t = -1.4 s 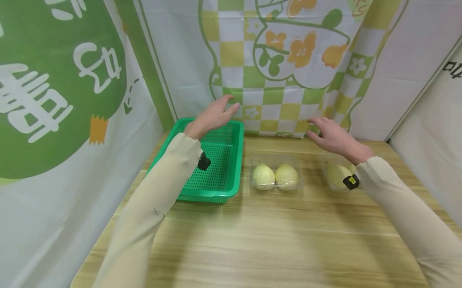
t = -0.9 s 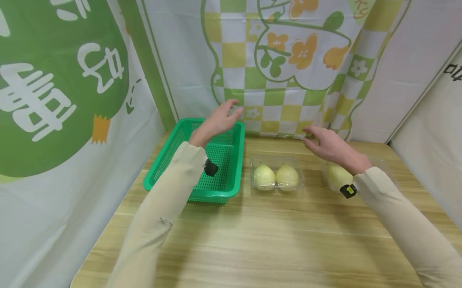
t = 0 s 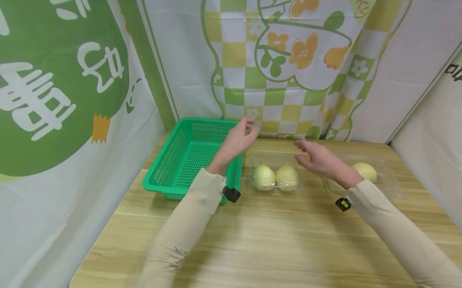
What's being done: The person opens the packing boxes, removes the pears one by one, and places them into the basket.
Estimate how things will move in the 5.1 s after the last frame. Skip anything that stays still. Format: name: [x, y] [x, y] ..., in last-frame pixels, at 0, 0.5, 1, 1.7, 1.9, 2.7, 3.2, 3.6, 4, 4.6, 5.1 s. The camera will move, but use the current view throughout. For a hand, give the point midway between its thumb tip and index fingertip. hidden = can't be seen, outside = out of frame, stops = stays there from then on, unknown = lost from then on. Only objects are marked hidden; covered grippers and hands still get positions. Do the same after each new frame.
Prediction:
left hand: [250, 125] [259, 139] [268, 150] [267, 164] [263, 167] [255, 167] [256, 171] [256, 174] [253, 174] stops
right hand: [287, 150] [279, 165] [280, 179] [284, 180] [285, 180] [288, 187] [291, 187] [289, 187] [288, 187] [287, 186] [288, 184]

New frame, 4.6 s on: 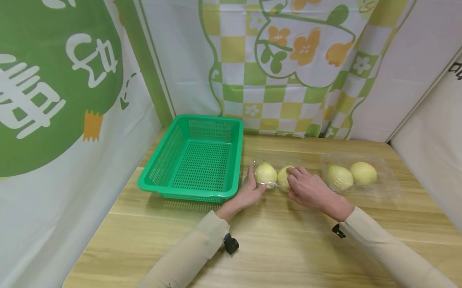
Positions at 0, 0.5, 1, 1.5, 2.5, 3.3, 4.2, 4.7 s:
right hand: [287, 186] [287, 184] [288, 184] [288, 183] [287, 183] [291, 176] [295, 152] [294, 141]

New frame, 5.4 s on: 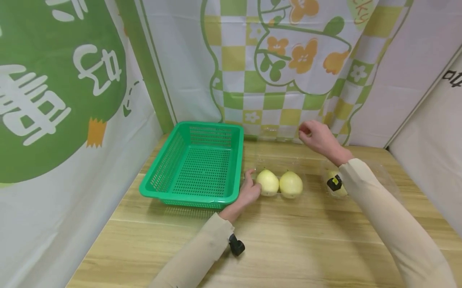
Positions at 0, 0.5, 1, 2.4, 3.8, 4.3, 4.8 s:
left hand: [250, 176] [249, 177] [250, 177] [254, 175] [251, 162] [219, 148] [187, 142]
right hand: [292, 133] [291, 130] [289, 132] [285, 138] [270, 156] [263, 163] [258, 168]

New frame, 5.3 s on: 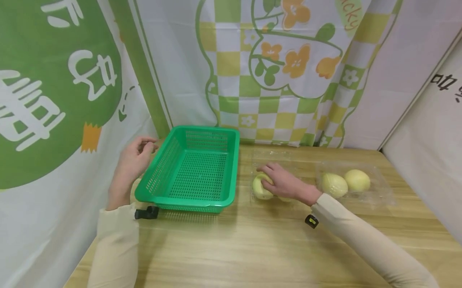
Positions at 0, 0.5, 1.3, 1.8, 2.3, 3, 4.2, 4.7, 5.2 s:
yellow pear: [261, 187] [261, 187] [260, 186] [260, 185] [259, 185] [259, 184] [254, 161] [239, 152] [226, 148]
left hand: [150, 142] [149, 147] [157, 148] stops
right hand: [251, 175] [250, 177] [247, 182] [247, 181] [246, 180] [247, 178] [239, 158] [222, 149] [209, 142]

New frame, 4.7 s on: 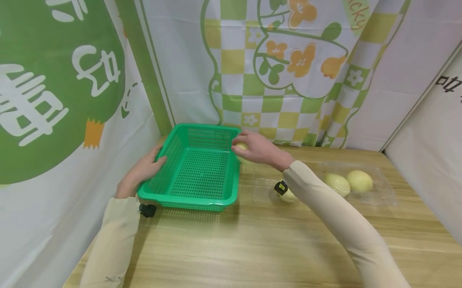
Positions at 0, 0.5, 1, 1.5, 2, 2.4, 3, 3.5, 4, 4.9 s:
yellow pear: [243, 151] [230, 147] [215, 147] [203, 149] [199, 153] [194, 159] [195, 164] stops
right hand: [225, 148] [212, 140] [197, 142] [186, 144] [183, 146] [180, 151] [181, 155] [180, 148] [181, 140] [200, 136]

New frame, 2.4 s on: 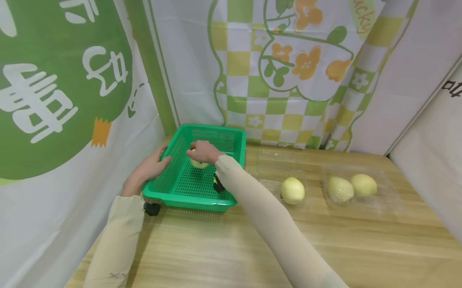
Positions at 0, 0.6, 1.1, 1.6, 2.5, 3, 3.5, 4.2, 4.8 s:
right hand: [184, 151] [185, 155] [184, 148] [186, 140] [205, 137] [224, 142] [239, 152] [258, 169] [267, 180]

